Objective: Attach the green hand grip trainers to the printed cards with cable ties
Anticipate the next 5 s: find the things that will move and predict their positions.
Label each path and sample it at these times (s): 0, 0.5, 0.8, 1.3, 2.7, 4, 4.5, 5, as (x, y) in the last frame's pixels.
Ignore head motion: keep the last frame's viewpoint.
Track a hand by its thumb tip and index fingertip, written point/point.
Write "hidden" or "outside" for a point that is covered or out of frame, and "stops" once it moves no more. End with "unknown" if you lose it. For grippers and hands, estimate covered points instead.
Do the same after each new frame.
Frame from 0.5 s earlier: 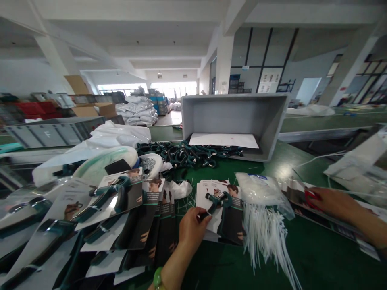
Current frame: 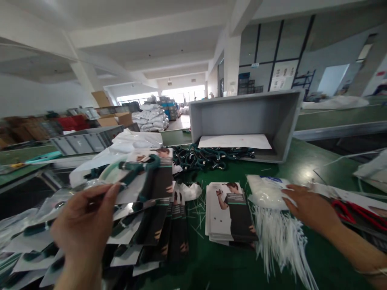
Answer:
printed card with green grip trainer attached: (185, 206) (127, 193) stops
printed card: (230, 209) (230, 209) (230, 209) (229, 210) (227, 220) (228, 218) (228, 220) (236, 231)
white cable tie: hidden hidden hidden hidden (247, 203) (236, 218) hidden hidden
right hand: (281, 201)/(278, 197) (263, 220)/(266, 220) (273, 221)/(277, 230) (285, 226)/(288, 236) (243, 207)/(241, 209) (243, 222)/(236, 219) (252, 214)/(244, 208) (243, 211)/(239, 204)

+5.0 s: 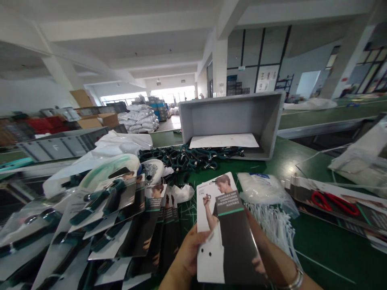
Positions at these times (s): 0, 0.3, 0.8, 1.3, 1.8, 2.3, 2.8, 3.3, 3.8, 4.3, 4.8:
printed card: (228, 230) (207, 222) (199, 218) (226, 228) (226, 224) (221, 221) (219, 212) (218, 215) (217, 213) stops
white cable tie: hidden hidden (199, 215) hidden hidden hidden hidden hidden hidden (218, 213) (219, 209)
white cable tie: hidden hidden hidden hidden hidden hidden hidden hidden hidden (231, 222) (231, 213)
left hand: (211, 236)/(214, 222) (202, 224)/(206, 225) (197, 222)/(199, 220) (209, 230)/(214, 223) (215, 231)/(217, 222) (216, 227)/(216, 218) (215, 210)/(204, 196) (208, 224)/(202, 207) (208, 220)/(204, 215) (210, 231)/(204, 209) (215, 228)/(206, 210)
right hand: (234, 209)/(230, 203) (218, 216)/(211, 217) (217, 226)/(204, 220) (221, 210)/(215, 210) (233, 222)/(226, 206) (227, 225)/(224, 214) (265, 224)/(266, 228) (264, 218)/(265, 224) (259, 204)/(261, 198) (242, 200)/(246, 202) (240, 205)/(244, 206)

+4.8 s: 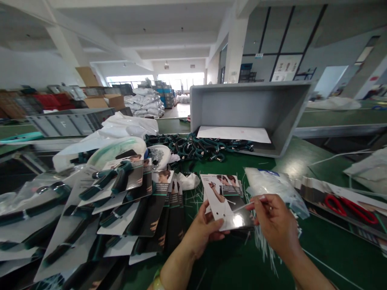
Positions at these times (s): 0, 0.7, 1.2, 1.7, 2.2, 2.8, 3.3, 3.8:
printed card: (226, 205) (227, 211) (234, 197) (238, 193) (225, 193) (225, 200) stops
white cable tie: (244, 207) (244, 216) (238, 210) (247, 209) (241, 195) (232, 211) hidden hidden
left hand: (224, 219)/(213, 201) (232, 226)/(229, 224) (235, 223)/(236, 209) (250, 202)/(246, 206) (240, 201)/(231, 203) (209, 203)/(210, 210) (220, 216)/(216, 201) (222, 217)/(213, 198)
right hand: (255, 200)/(258, 202) (247, 215)/(247, 211) (248, 224)/(243, 211) (259, 211)/(252, 208) (250, 223)/(243, 215) (245, 193)/(240, 191) (196, 155)/(197, 149) (224, 146)/(222, 145)

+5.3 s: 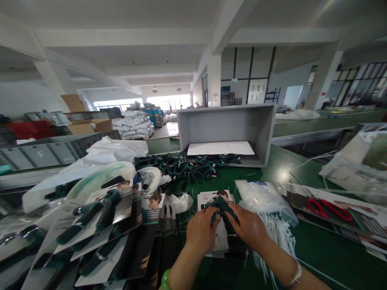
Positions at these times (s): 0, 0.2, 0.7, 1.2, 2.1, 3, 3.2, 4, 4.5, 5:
green hand grip trainer: (220, 209) (218, 215) (218, 218) (220, 218) (219, 218) (217, 212) (217, 215) (216, 220) (213, 218) (214, 217)
white cable tie: hidden hidden hidden hidden hidden hidden (227, 242) (217, 234) (211, 229) (212, 226)
left hand: (216, 220)/(217, 213) (215, 216)/(212, 208) (220, 203)/(220, 204) (217, 210)/(221, 210) (218, 214)/(220, 206) (212, 217)/(214, 211) (216, 214)/(214, 213) (197, 220)/(190, 213) (206, 232)/(209, 229) (205, 231)/(210, 229)
right hand: (230, 214)/(226, 205) (232, 232)/(228, 221) (228, 226)/(224, 224) (221, 215)/(222, 222) (220, 214)/(221, 220) (220, 215)/(218, 217) (223, 225)/(220, 229) (234, 246)/(228, 242) (213, 230)/(214, 231) (215, 227)/(214, 229)

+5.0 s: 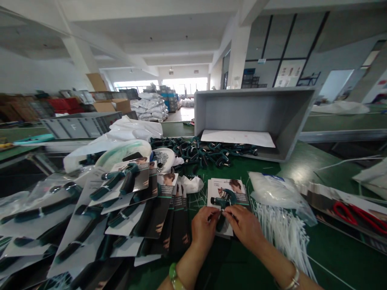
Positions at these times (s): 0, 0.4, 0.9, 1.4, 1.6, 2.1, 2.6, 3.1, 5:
green hand grip trainer: (225, 202) (225, 201) (225, 202) (225, 201) (225, 201) (224, 200) (226, 203) (225, 201) (235, 202)
white cable tie: (222, 210) (222, 210) (222, 210) (224, 213) (223, 211) (223, 210) (229, 202) (227, 207) hidden
left hand: (215, 213)/(220, 213) (216, 213)/(221, 213) (217, 214)/(222, 213) (220, 213)/(223, 215) (220, 213)/(221, 210) (222, 214)/(223, 211) (218, 214)/(219, 215) (220, 215)/(222, 214) (232, 212)/(232, 213)
right hand: (226, 212)/(224, 213) (226, 211)/(224, 213) (225, 212)/(223, 214) (226, 215)/(222, 213) (227, 212)/(222, 214) (228, 210)/(223, 213) (235, 198)/(234, 196) (233, 199)/(231, 204) (346, 198)/(366, 214)

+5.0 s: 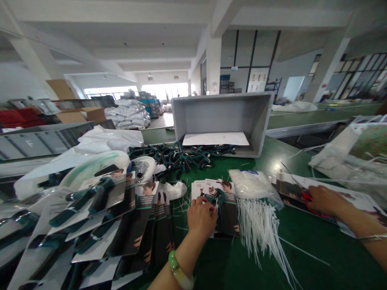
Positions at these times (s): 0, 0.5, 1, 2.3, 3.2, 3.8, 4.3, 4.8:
red-handled scissors: (308, 196) (232, 219) (237, 218) (238, 217) (217, 209) (321, 195) (327, 195) hidden
printed card: (215, 208) (215, 208) (215, 208) (215, 208) (215, 210) (210, 208) (130, 199) (130, 202)
green hand grip trainer: (215, 201) (214, 201) (214, 202) (213, 202) (211, 204) (206, 201) (127, 194) (130, 195)
left hand: (213, 211)/(214, 212) (215, 207)/(216, 210) (212, 206)/(214, 208) (199, 201)/(196, 197) (206, 213)/(204, 213) (191, 211)/(190, 205) (113, 209)/(105, 201) (204, 219)/(199, 204)
right hand: (301, 181)/(314, 191) (235, 223)/(227, 215) (233, 222)/(228, 216) (234, 220)/(232, 222) (226, 224)/(221, 216) (312, 188)/(324, 194) (257, 197)/(254, 193) (200, 173)/(200, 166)

